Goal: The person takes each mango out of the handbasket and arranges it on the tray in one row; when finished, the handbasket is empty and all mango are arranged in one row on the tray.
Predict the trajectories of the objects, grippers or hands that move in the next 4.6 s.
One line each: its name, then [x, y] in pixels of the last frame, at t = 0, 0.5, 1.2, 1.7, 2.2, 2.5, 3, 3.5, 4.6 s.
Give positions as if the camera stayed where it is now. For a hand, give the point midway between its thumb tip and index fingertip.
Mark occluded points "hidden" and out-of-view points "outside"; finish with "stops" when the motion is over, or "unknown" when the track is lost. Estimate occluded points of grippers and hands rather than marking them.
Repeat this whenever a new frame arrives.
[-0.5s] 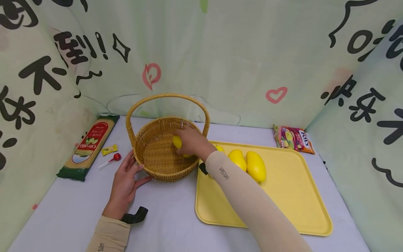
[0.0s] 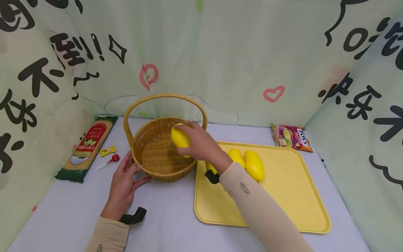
yellow mango: [181, 139] [204, 144] [244, 164] [258, 166] [272, 166] [277, 166] [279, 166] [280, 166] [276, 167]
right hand: [183, 138] [206, 144] [248, 158] [264, 160] [276, 158] [282, 159] [285, 160] [285, 160] [276, 165]

